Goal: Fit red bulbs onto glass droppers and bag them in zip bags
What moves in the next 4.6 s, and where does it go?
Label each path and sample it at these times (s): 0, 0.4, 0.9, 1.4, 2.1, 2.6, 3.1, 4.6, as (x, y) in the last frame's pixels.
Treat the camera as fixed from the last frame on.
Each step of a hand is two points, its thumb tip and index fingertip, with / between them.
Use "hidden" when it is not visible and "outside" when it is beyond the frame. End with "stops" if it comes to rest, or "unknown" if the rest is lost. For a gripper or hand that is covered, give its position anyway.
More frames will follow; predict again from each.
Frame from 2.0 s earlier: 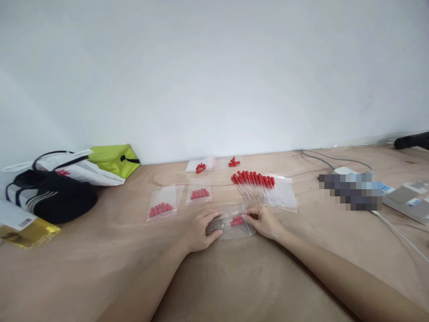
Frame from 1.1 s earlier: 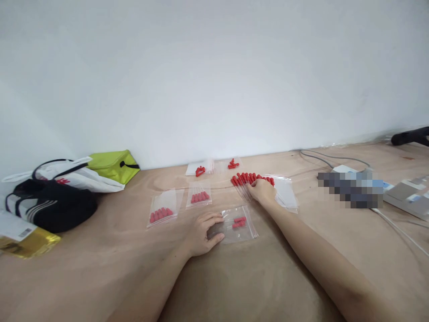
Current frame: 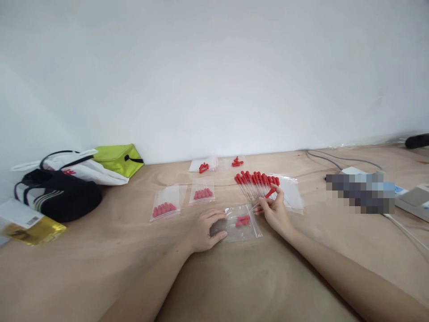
glass dropper with red bulb: (267, 195) (253, 207) (240, 216) hidden hidden hidden hidden hidden
glass dropper with red bulb: hidden hidden hidden (270, 181) (282, 184) (260, 203) (240, 214) hidden
right hand: (260, 198)/(270, 187) (253, 206)/(254, 205) (245, 213)/(249, 218) (267, 181)/(269, 180) (280, 186)/(286, 176) (268, 199)/(268, 198) (246, 212)/(242, 220) (262, 196)/(267, 193)

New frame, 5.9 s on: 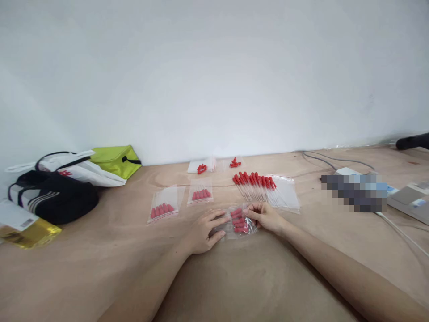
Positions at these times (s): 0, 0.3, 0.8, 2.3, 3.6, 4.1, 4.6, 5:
clear zip bag: (237, 221) (239, 223) (239, 199) (221, 187) stops
glass dropper with red bulb: hidden hidden hidden hidden (284, 182) (268, 197) (274, 199) (256, 209)
left hand: (223, 233)/(232, 219) (224, 235)/(230, 215) (183, 199)/(180, 194) (231, 231)/(234, 227) (234, 245)/(239, 227) (234, 245)/(238, 227) (234, 245)/(238, 225) (233, 245)/(238, 221)
right hand: (243, 211)/(249, 219) (241, 211)/(246, 211) (249, 193)/(249, 196) (248, 202)/(249, 205) (279, 184)/(282, 175) (262, 198)/(269, 186) (273, 196)/(277, 189) (258, 209)/(260, 207)

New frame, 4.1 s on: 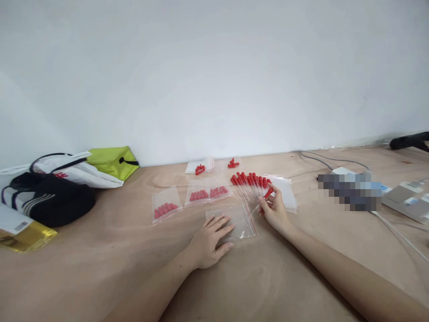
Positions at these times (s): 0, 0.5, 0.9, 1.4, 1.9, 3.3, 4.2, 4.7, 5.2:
glass dropper with red bulb: (265, 198) (271, 199) (253, 209) (246, 221) (243, 227) (243, 227) hidden hidden hidden
glass dropper with red bulb: hidden hidden hidden hidden hidden (254, 207) (241, 224) hidden hidden
glass dropper with red bulb: hidden hidden hidden hidden hidden hidden (277, 190) (283, 182) (263, 198)
left hand: (232, 246)/(236, 227) (232, 246)/(236, 226) (231, 245)/(236, 221) (228, 237)/(232, 217) (224, 240)/(230, 229) (224, 240)/(229, 219) (223, 240)/(230, 227) (224, 239)/(230, 226) (224, 239)/(229, 221)
right hand: (259, 198)/(266, 186) (270, 196)/(274, 189) (256, 209)/(257, 208) (248, 225)/(247, 222) (259, 209)/(258, 212) (257, 205)/(257, 204) (277, 195)/(277, 190) (278, 190)/(286, 176) (262, 198)/(265, 192)

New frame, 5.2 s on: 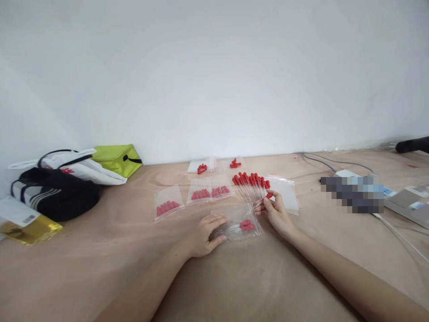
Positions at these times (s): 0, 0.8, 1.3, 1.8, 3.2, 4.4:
glass dropper with red bulb: (265, 199) (245, 214) (240, 219) (240, 219) hidden hidden
glass dropper with red bulb: hidden hidden hidden (280, 188) (251, 206) (239, 215)
right hand: (264, 198)/(266, 192) (248, 212)/(248, 214) (255, 205)/(253, 205) (279, 195)/(278, 189) (252, 206)/(256, 204) (276, 189)/(277, 182)

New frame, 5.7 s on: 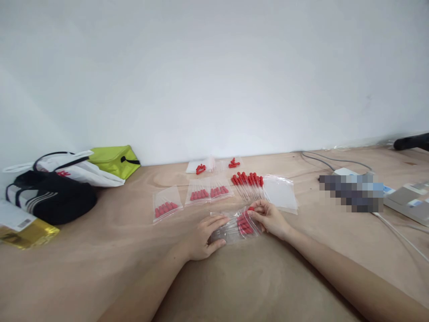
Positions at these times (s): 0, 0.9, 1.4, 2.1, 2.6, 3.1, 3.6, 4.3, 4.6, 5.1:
clear zip bag: (237, 225) (236, 227) (239, 227) (239, 223) (223, 218) (182, 194) stops
clear zip bag: hidden hidden hidden hidden hidden (276, 191) (277, 192) (230, 216) (231, 221) (230, 223)
glass dropper with red bulb: hidden hidden hidden hidden hidden hidden hidden (270, 187) (273, 190) (291, 196)
left hand: (224, 242)/(230, 220) (222, 245)/(234, 228) (220, 242)/(233, 229) (217, 222)/(217, 209) (224, 214)/(223, 215) (181, 193)/(178, 183) (221, 231)/(223, 216) (220, 223)/(222, 205) (223, 235)/(232, 224) (232, 244)/(236, 227)
right hand: (248, 211)/(251, 210) (244, 212)/(241, 203) (248, 216)/(246, 210) (254, 209)/(257, 210) (240, 224)/(245, 218) (282, 191)/(290, 189) (283, 191)/(290, 189) (243, 212)/(253, 212) (266, 192)/(271, 193) (290, 200)/(284, 196)

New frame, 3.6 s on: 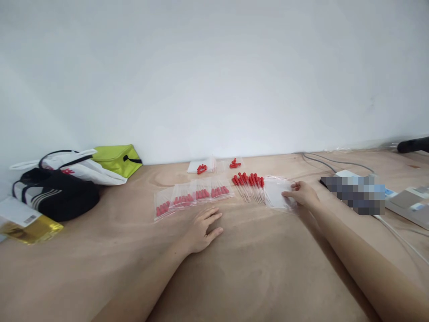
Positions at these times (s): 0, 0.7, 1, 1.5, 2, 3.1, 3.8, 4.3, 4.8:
clear zip bag: (278, 193) (231, 216) (231, 221) (230, 223) (231, 223) (230, 224) stops
glass dropper with red bulb: hidden (271, 188) (273, 191) (292, 197) (280, 206) (257, 221) (250, 225) (239, 227) (240, 224)
left hand: (222, 231)/(224, 216) (220, 222)/(223, 205) (224, 235)/(233, 224) (232, 244)/(237, 227) (232, 244)/(236, 227) (231, 244)/(239, 229) (229, 246)/(239, 232) (230, 246)/(240, 233) (217, 237)/(223, 219)
right hand: (284, 192)/(291, 190) (243, 212)/(253, 212) (266, 193)/(272, 194) (291, 201)/(285, 197) (286, 216)/(282, 210) (252, 225)/(250, 226) (256, 228)/(258, 224) (243, 232)/(246, 231) (243, 228)/(247, 227)

